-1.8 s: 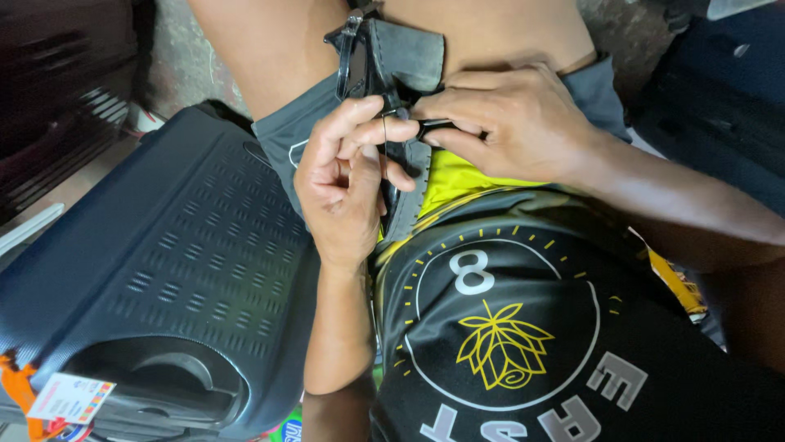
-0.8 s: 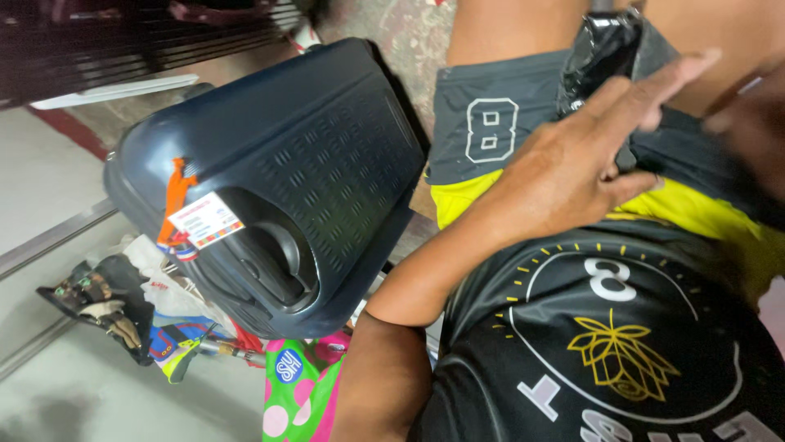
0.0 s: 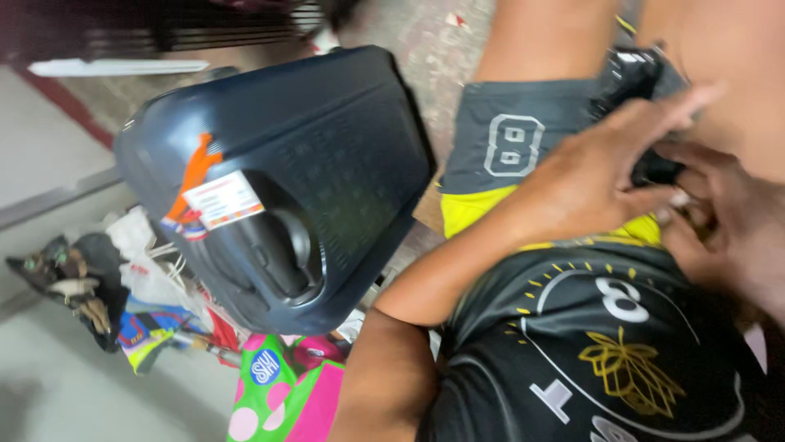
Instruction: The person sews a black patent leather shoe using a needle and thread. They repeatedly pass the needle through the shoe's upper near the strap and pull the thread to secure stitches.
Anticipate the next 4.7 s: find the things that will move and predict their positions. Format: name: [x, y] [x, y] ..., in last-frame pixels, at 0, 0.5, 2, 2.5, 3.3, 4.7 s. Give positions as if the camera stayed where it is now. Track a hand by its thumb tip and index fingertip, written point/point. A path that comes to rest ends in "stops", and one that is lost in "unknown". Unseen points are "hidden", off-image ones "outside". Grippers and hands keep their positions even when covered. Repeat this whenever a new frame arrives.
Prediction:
black patent leather shoe: [644, 104] [612, 150] [635, 144] [638, 138] [657, 145] [594, 136]
sewing awl with wooden handle: hidden hidden [693, 180] [711, 174] [709, 181] hidden
thin black thread: hidden [652, 55] [695, 69] [553, 133] [714, 65] hidden
left hand: [676, 203]/[708, 82] [576, 175]/[581, 150] [621, 159]/[580, 172] [490, 132]/[470, 157] [632, 179]/[611, 181] [571, 160]/[567, 165]

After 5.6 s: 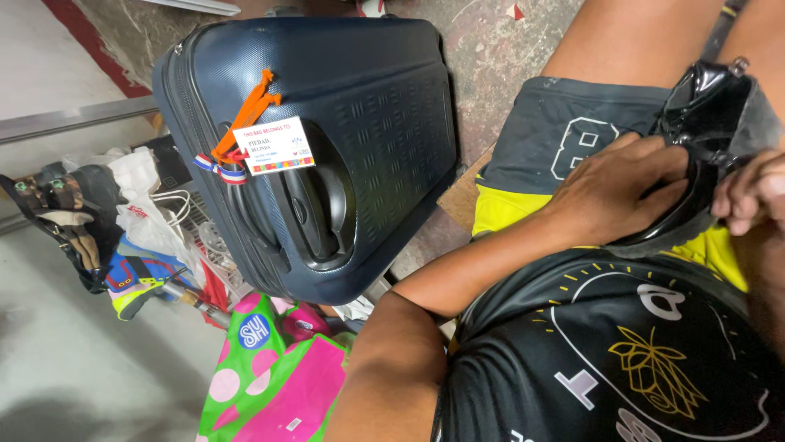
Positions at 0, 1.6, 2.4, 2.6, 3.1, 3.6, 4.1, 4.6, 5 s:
black patent leather shoe: [702, 153] [738, 154] [722, 129] [698, 129] [696, 135] [711, 134] [710, 138] [703, 133] [698, 138]
sewing awl with wooden handle: hidden hidden [754, 188] [784, 181] [770, 192] [756, 203] [725, 198] [714, 194] [728, 185]
left hand: [684, 189]/[675, 177] [708, 203]/[696, 178] [669, 165]/[661, 165] [669, 158]/[646, 169] [671, 164]/[627, 166] [668, 157]/[665, 162] [667, 163]/[662, 163] [653, 162]/[647, 163] [656, 159]/[651, 164]
right hand: [765, 186]/[756, 220] outside [725, 185]/[754, 168] [713, 180]/[735, 172] outside [766, 202]/[762, 187] [743, 212]/[730, 184] [738, 216]/[725, 183] [752, 208]/[738, 177]

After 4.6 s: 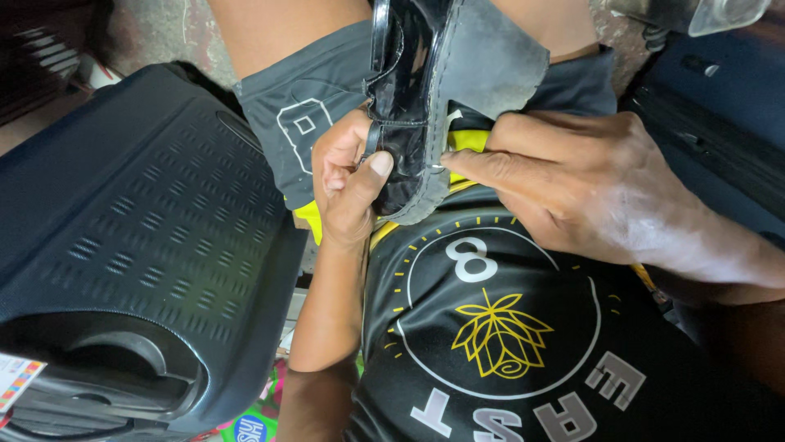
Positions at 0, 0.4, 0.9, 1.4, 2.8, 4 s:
black patent leather shoe: [415, 98] [419, 99] [432, 94] [435, 108] [376, 103] [349, 118]
sewing awl with wooden handle: [454, 169] [458, 156] [476, 139] [472, 146] [470, 171] [480, 182]
left hand: [385, 163]/[389, 157] [395, 148]/[399, 149] [424, 147]/[422, 129] [437, 164]/[426, 147] [362, 115]/[349, 112] [310, 147]/[332, 129]
right hand: [492, 176]/[453, 158] [495, 164]/[459, 146] [501, 138]/[476, 127] [501, 144]/[479, 139] [448, 173]/[439, 165] [467, 179]/[455, 177]

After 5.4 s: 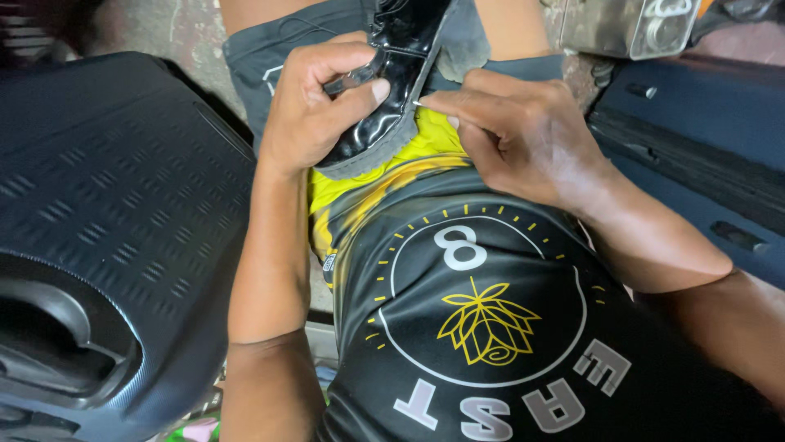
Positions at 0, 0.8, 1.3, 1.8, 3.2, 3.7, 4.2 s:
black patent leather shoe: [399, 68] [410, 72] [406, 77] [401, 66] [430, 87] [437, 84] [424, 69]
sewing awl with wooden handle: [444, 114] [455, 116] [464, 112] [455, 96] [508, 89] [516, 88] [500, 88]
thin black thread: hidden hidden hidden hidden [356, 21] [364, 45] hidden
left hand: [385, 95]/[391, 85] [404, 134]/[402, 97] [404, 136]/[395, 105] [399, 106]/[393, 81] [356, 57]/[349, 53] [359, 93]/[342, 101] [395, 75]/[398, 85]
right hand: [466, 121]/[430, 100] [456, 109]/[440, 102] [436, 114]/[435, 109] [431, 96]/[447, 93] [487, 106]/[474, 97] [490, 106]/[476, 96] [477, 98]/[461, 87]

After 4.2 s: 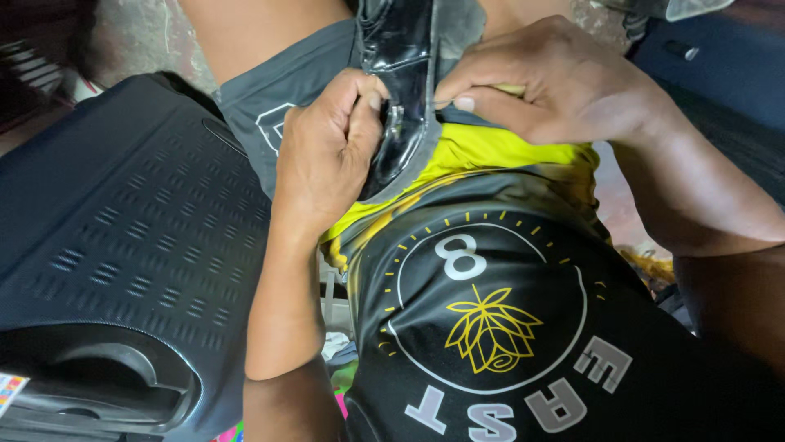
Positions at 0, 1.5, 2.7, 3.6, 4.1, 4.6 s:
sewing awl with wooden handle: [491, 91] [448, 96] hidden [484, 142] [522, 63] [496, 76]
thin black thread: hidden hidden hidden [382, 119] [447, 78] [441, 84]
left hand: [374, 97]/[379, 103] [387, 109]/[392, 111] [425, 145]/[387, 107] [426, 149]/[385, 110] [390, 119]/[386, 96] [379, 111]/[379, 94]
right hand: [466, 106]/[447, 95] [436, 116]/[482, 99] [448, 116]/[490, 100] [467, 169]/[492, 145] [495, 71]/[482, 70] [495, 76]/[474, 65]

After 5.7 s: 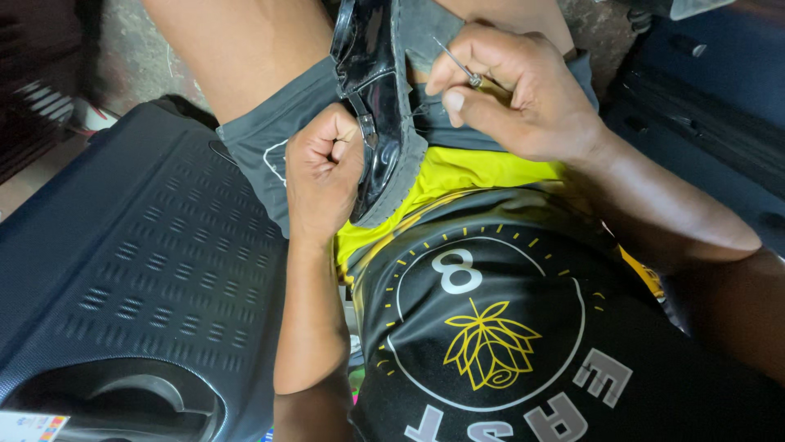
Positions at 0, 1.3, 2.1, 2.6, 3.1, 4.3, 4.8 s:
black patent leather shoe: [383, 98] [379, 103] [385, 99] [404, 105] [397, 99] [386, 102] [390, 100]
sewing awl with wooden handle: [473, 79] [451, 119] [453, 126] [480, 111] [461, 111] hidden [493, 93]
thin black thread: [423, 104] [363, 141] [314, 120] [345, 116] hidden [451, 97] [441, 99]
left hand: [360, 131]/[346, 154] [360, 127]/[345, 152] [238, 129]/[247, 162] [386, 133]/[351, 106] [427, 143]/[360, 89] [371, 141]/[375, 117] [380, 137]/[371, 129]
right hand: [452, 97]/[441, 90] [419, 158]/[412, 87] [403, 190]/[398, 93] [428, 154]/[424, 76] [420, 153]/[412, 89] [512, 87]/[477, 19] [481, 89]/[478, 83]

